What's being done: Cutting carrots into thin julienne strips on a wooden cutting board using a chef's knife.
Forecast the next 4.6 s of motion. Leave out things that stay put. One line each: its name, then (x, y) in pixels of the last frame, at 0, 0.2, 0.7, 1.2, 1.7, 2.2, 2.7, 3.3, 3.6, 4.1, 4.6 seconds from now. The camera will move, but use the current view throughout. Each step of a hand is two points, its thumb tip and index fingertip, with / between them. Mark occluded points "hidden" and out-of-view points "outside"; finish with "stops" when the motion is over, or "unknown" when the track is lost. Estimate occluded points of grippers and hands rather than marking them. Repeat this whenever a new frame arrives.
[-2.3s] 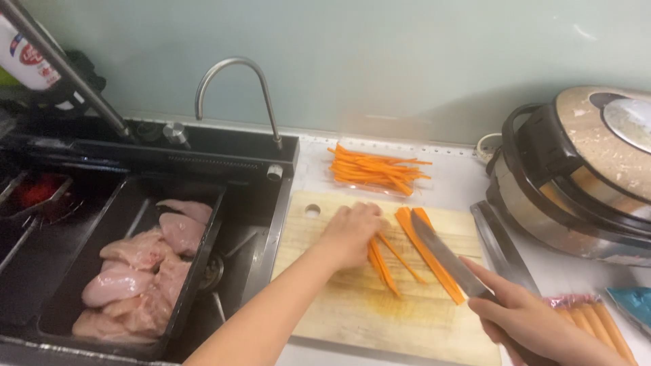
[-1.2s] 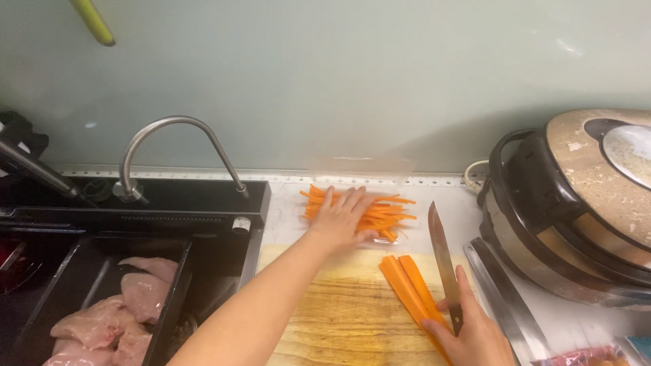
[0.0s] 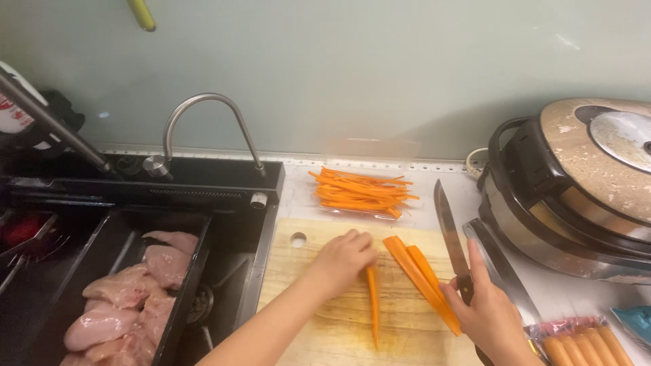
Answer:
chef's knife with dark handle: (459, 264) (425, 274) (401, 296) (405, 306) outside (398, 295) (411, 312) outside (399, 296) (394, 294) (405, 305)
pointed carrot slice: (373, 301) (370, 289) (372, 287) stops
left hand: (367, 267)/(372, 262) (347, 289)/(352, 263) (377, 309)/(358, 260) (380, 308)/(359, 254) (379, 304)/(357, 257) (374, 306)/(358, 257) (375, 304)/(358, 252) (377, 305)/(356, 258) (375, 302)/(356, 257) (372, 300)/(355, 254) (373, 299)/(356, 251)
right hand: (443, 288)/(474, 241) (423, 296)/(431, 249) (402, 309)/(391, 265) (405, 311)/(390, 266) outside (396, 303)/(382, 259) (414, 319)/(389, 274) outside/(456, 349) (392, 303)/(384, 261) (387, 300)/(377, 257) (405, 308)/(380, 263)

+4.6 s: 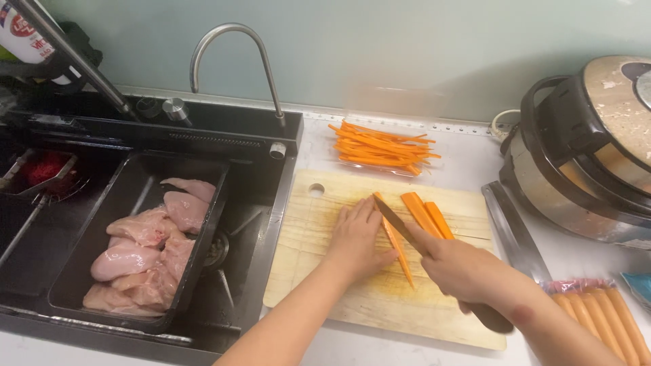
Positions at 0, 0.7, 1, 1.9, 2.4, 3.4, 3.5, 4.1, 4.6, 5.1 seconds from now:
chef's knife with dark handle: (431, 257) (493, 343) (520, 300) (493, 249) (467, 217) (433, 248) (430, 250) (417, 248) (433, 263) (473, 327)
pointed carrot slice: (395, 239) (394, 236) (402, 250) (390, 165) hidden hidden hidden hidden hidden hidden
long carrot slice: (425, 222) (425, 222) (425, 222) (425, 222) (425, 222) (431, 221) (424, 227) (408, 239) (402, 249) (402, 260)
left hand: (395, 254)/(380, 208) (397, 254)/(380, 211) (379, 221)/(392, 201) (369, 178)/(366, 167) (404, 178)/(405, 167) (395, 270)/(383, 214) stops
right hand: (433, 259)/(407, 218) outside/(475, 320) (541, 336)/(512, 294) (490, 266)/(493, 241) (443, 242)/(483, 195) (433, 264)/(429, 218) (432, 267)/(426, 221) (421, 265)/(413, 220) (434, 268)/(413, 226) (491, 352)/(464, 306)

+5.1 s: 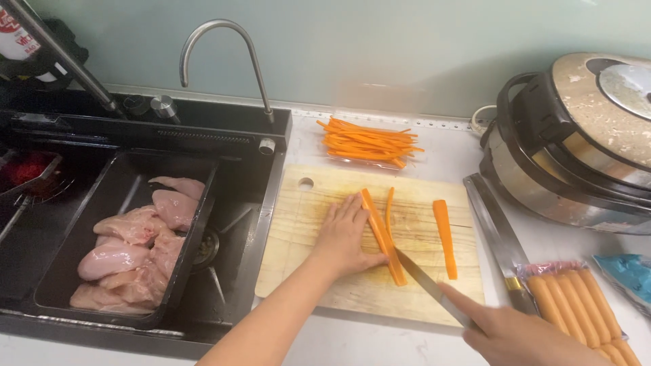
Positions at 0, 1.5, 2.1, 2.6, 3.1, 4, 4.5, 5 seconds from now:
chef's knife with dark handle: (456, 310) (442, 287) (477, 301) (406, 236) (422, 257) (479, 298) (404, 235) (417, 250)
right hand: (473, 332)/(448, 291) (447, 295)/(418, 250) (491, 329)/(463, 284) (404, 243)/(393, 207) (424, 259)/(401, 218) (493, 329)/(462, 284) (399, 241)/(392, 204) (412, 252)/(394, 213)

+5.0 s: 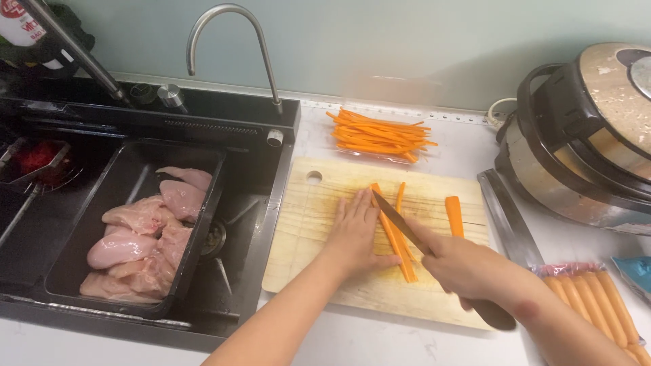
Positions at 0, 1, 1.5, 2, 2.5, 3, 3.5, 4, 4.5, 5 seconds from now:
chef's knife with dark handle: (431, 253) (503, 332) (424, 242) (414, 237) (430, 260) (449, 282) (472, 312) (519, 295) (469, 247) (460, 252)
long carrot slice: (395, 234) (396, 233) (400, 236) (398, 235) (396, 235) (396, 234) (395, 232) (403, 242) (398, 245) (395, 140)
left hand: (399, 262)/(375, 206) (399, 261)/(373, 203) (392, 247)/(377, 204) (386, 235)/(377, 204) (385, 236)/(375, 202) (385, 235)/(375, 203) (387, 235)/(375, 202) (378, 218)/(403, 196) (371, 234)/(380, 215) (364, 151)/(379, 138)
right hand: (426, 256)/(407, 214) (527, 359)/(487, 315) (420, 249)/(412, 209) (419, 239)/(395, 201) (438, 266)/(407, 221) (456, 285)/(422, 237) (492, 328)/(456, 276) (538, 339)/(503, 288) (464, 271)/(465, 231) (464, 277)/(470, 242)

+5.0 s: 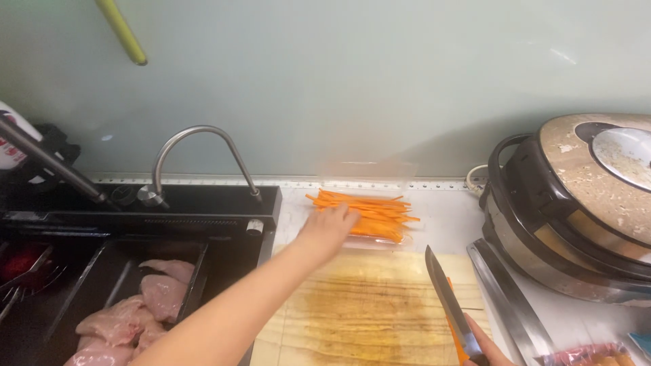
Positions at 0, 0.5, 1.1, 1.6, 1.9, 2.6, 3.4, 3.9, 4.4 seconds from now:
chef's knife with dark handle: (459, 323) (471, 288) (403, 304) (407, 296) (430, 350) (428, 352) outside (428, 354) outside
short tapered carrot slice: (455, 327) (446, 300) (397, 339) (393, 365) (395, 356) (396, 354) (392, 352) (386, 352) (384, 354)
left hand: (338, 231)/(352, 216) (375, 216)/(366, 183) (384, 310)/(379, 287) (389, 340)/(379, 313) (376, 302)/(368, 307) (379, 299)/(370, 300) (375, 296)/(366, 296) stops
right hand: (467, 356)/(469, 310) (444, 326)/(488, 273) (399, 345)/(417, 279) (396, 317)/(416, 267) outside/(423, 313) (428, 358)/(412, 309) outside outside/(413, 315) outside/(409, 325)

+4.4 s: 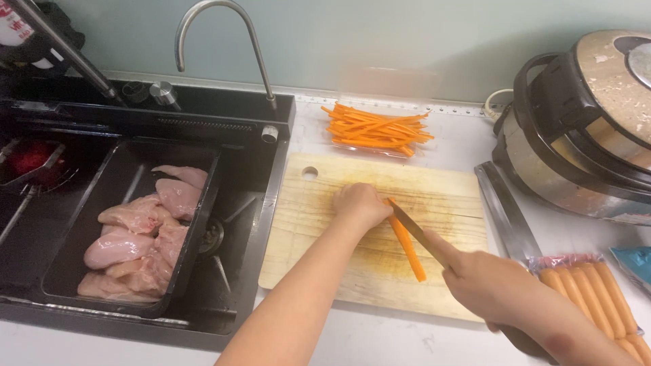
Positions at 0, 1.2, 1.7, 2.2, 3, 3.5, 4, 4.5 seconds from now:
chef's knife with dark handle: (450, 267) (431, 249) (462, 299) (489, 288) (444, 268) (511, 291) (453, 242) (436, 211)
short tapered carrot slice: (407, 242) (405, 239) (403, 237) (402, 235) (405, 238) (413, 248) (405, 228) (396, 124)
left hand: (391, 210)/(379, 210) (384, 210)/(375, 209) (385, 209)/(374, 210) (383, 210)/(374, 209) (383, 209)/(375, 210) (390, 222)/(402, 210) (374, 224)/(373, 213) (379, 135)/(379, 105)
right hand: (455, 264)/(427, 227) (433, 253)/(414, 214) (477, 304)/(443, 260) (497, 311)/(470, 265) (451, 271)/(422, 229) (526, 329)/(501, 290) (459, 278)/(462, 242) (438, 188)/(444, 161)

